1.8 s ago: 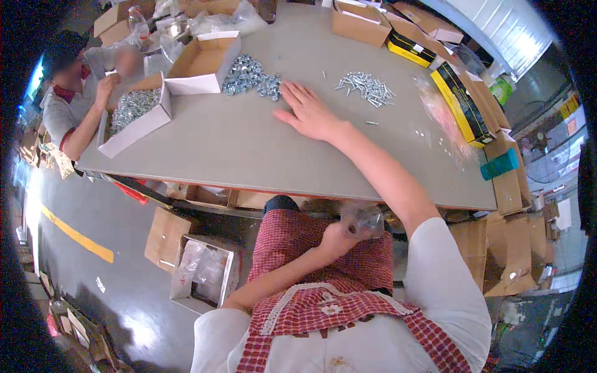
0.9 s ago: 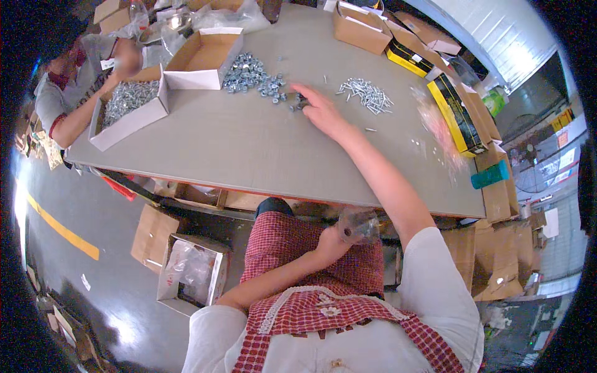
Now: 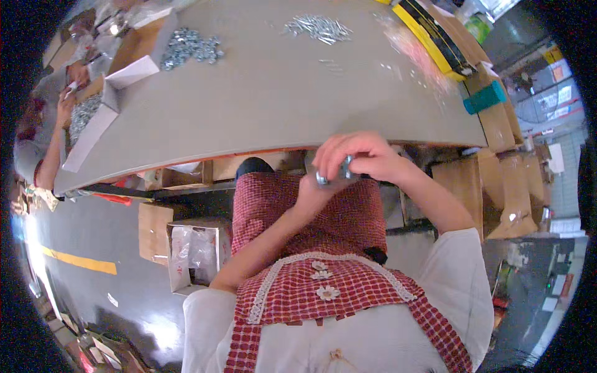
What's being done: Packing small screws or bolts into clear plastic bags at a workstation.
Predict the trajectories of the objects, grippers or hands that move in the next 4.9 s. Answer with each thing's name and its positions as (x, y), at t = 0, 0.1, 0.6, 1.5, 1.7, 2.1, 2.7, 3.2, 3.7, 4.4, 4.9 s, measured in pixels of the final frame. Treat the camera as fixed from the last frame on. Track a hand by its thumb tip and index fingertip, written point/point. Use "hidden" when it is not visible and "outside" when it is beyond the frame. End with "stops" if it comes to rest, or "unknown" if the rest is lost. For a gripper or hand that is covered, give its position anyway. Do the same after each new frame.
small clear zip bag: hidden hidden hidden (325, 171) (325, 176) (340, 179) hidden hidden hidden hidden hidden
small clear zip bag: hidden hidden (387, 70) (387, 70) (387, 70) (387, 70) (381, 75) (360, 145) (329, 167) (330, 155) (328, 155)
left hand: (346, 182)/(337, 170) (338, 176)/(326, 168) (331, 190)/(322, 176) (307, 172)/(309, 164) (309, 168)/(310, 164) (327, 165)/(326, 164) (382, 104)/(383, 76) (356, 145)/(361, 138) (322, 147)/(324, 135) (331, 159)/(329, 160) (326, 145)/(323, 147)
right hand: (352, 169)/(335, 173) (373, 174)/(359, 175) (354, 186)/(341, 178) (341, 178)/(343, 167) (339, 178)/(340, 165) (354, 182)/(356, 174) (480, 177)/(478, 172) (382, 152)/(383, 139) (356, 179)/(355, 174) (329, 178)/(337, 172) (330, 165)/(337, 141)

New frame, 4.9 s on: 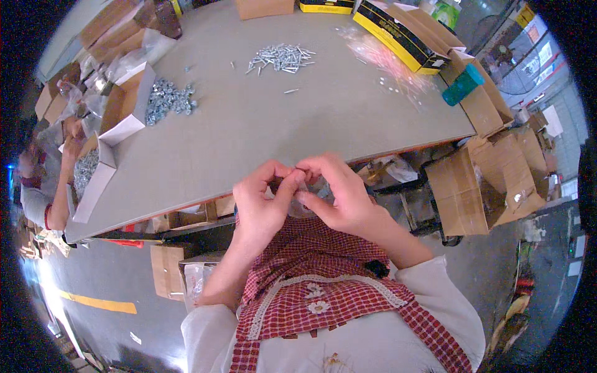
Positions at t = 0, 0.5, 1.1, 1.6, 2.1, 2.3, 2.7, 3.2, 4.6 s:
small clear zip bag: (302, 184) (299, 176) (298, 177) (300, 180) (294, 186) (290, 188) (296, 189) (284, 196) hidden
left hand: (296, 176)/(294, 177) (296, 174)/(297, 171) (295, 177)/(293, 175) (294, 181)/(290, 180) (278, 185)/(274, 187) (278, 180)/(278, 184) (291, 192)/(287, 196) (273, 190)/(270, 194) (264, 155)/(260, 147)
right hand: (301, 195)/(303, 171) (313, 176)/(306, 169) (303, 187)/(299, 168) (309, 181)/(308, 170) (326, 167)/(326, 154) (301, 195)/(302, 179) (305, 195)/(306, 181) (308, 210)/(296, 200) (282, 176)/(274, 162)

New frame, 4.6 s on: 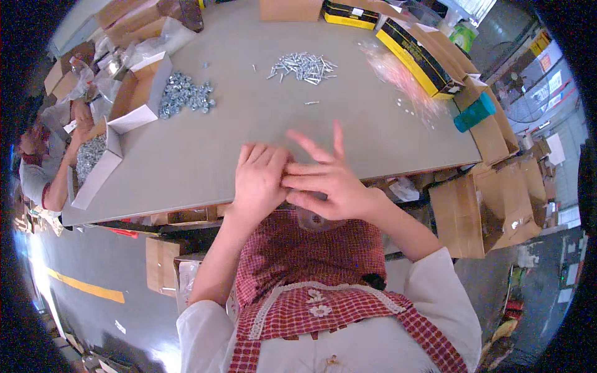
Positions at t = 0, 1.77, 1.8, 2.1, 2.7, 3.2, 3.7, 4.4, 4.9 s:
clear plastic funnel: (317, 218) (324, 206) (323, 206) (323, 207) (324, 207) (322, 207) (324, 206) (329, 205) (330, 205)
handful of silver screws: hidden (313, 99) (313, 99) (313, 99) (318, 99) (326, 113) (325, 209) hidden hidden
handful of silver nuts: hidden hidden hidden hidden hidden hidden hidden (234, 116) (259, 129)
left hand: (283, 164)/(281, 156) (334, 218)/(319, 203) (333, 219)/(319, 204) (333, 218)/(319, 204) (330, 217)/(318, 205) (333, 217)/(325, 208) (340, 221)/(329, 204) stops
right hand: (300, 188)/(292, 173) (327, 95)/(329, 89) (329, 96)/(330, 89) (342, 101)/(335, 90) (325, 106)/(319, 97) (334, 117)/(324, 104) (321, 184)/(311, 179) (239, 115)/(230, 100) (260, 141)/(234, 136)

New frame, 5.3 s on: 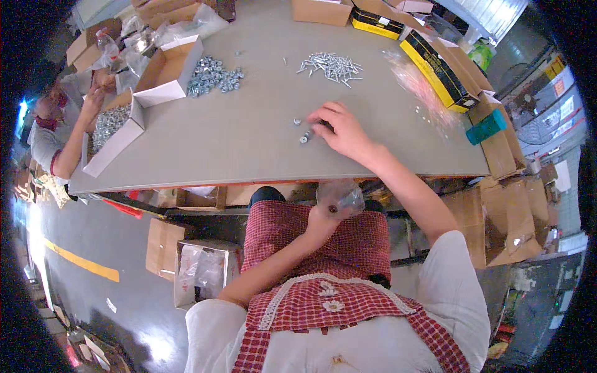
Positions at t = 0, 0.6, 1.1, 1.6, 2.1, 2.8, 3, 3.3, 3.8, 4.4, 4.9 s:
small clear zip bag: hidden hidden hidden hidden hidden (293, 232) (300, 200) (320, 200) (358, 197) hidden hidden
handful of silver nuts: (306, 133) hidden hidden (349, 138) (341, 202) hidden hidden hidden hidden hidden hidden
left hand: (352, 210)/(344, 199) (350, 211)/(339, 201) (349, 207)/(337, 199) (345, 206)/(334, 199) (342, 207)/(334, 199) (308, 243)/(311, 219) (303, 213)/(305, 200) (307, 192)/(308, 188) (348, 183)/(349, 181) (332, 140)/(332, 137) (342, 146)/(343, 137)
right hand: (321, 128)/(312, 118) (317, 155)/(307, 146) (341, 153)/(327, 146) (347, 122)/(332, 130) (369, 170)/(354, 193) (312, 232)/(305, 224) (319, 210)/(318, 202) (336, 200)/(334, 189) (371, 202)/(373, 196) (446, 150)/(452, 144) (401, 180)/(405, 165)

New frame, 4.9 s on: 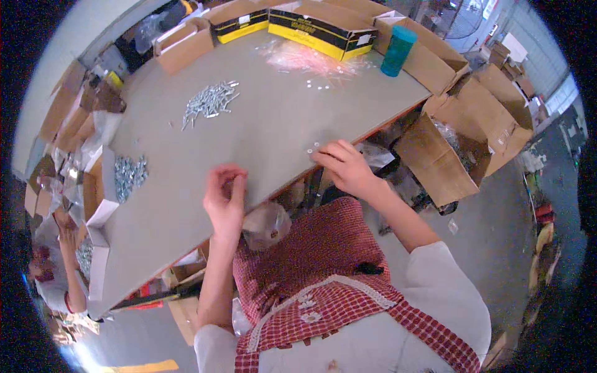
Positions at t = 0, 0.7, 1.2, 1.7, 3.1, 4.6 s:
small clear zip bag: (314, 151) (259, 217) (261, 215) (261, 222) (208, 199) (222, 277)
left hand: (241, 177)/(236, 168) (249, 205)/(246, 201) (255, 214)/(254, 214) (250, 214)/(253, 219) (188, 195)/(201, 195) (230, 266)/(224, 271)
right hand: (323, 167)/(317, 151) (273, 219)/(278, 217) (266, 227)/(274, 220) (260, 223)/(267, 222) (242, 209)/(222, 207) (185, 169)/(167, 163)

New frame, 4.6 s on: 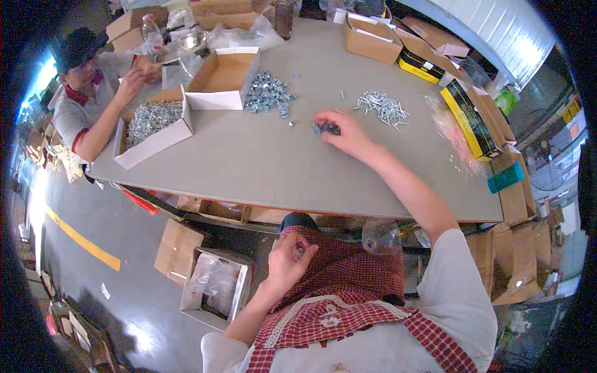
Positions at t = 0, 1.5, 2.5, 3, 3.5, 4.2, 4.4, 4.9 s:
small clear zip bag: (298, 250) hidden hidden hidden hidden (385, 241) (396, 244) (416, 242)
handful of silver nuts: (327, 129) (364, 250) hidden hidden hidden hidden hidden hidden
handful of silver screws: hidden hidden (391, 144) (371, 236) hidden hidden hidden hidden
left hand: (314, 246)/(304, 246) (381, 256)/(375, 244) (381, 250)/(373, 244) (381, 241)/(370, 231) (364, 251)/(358, 238) (370, 242)/(376, 232) (381, 237)/(384, 233) (415, 232)/(417, 229)
right hand: (330, 138)/(319, 119) (390, 210)/(378, 224) (392, 152)/(393, 134) (417, 227)/(408, 208) (398, 240)/(395, 233) (398, 246)/(399, 241) (408, 245)/(409, 238) (426, 250)/(429, 247)

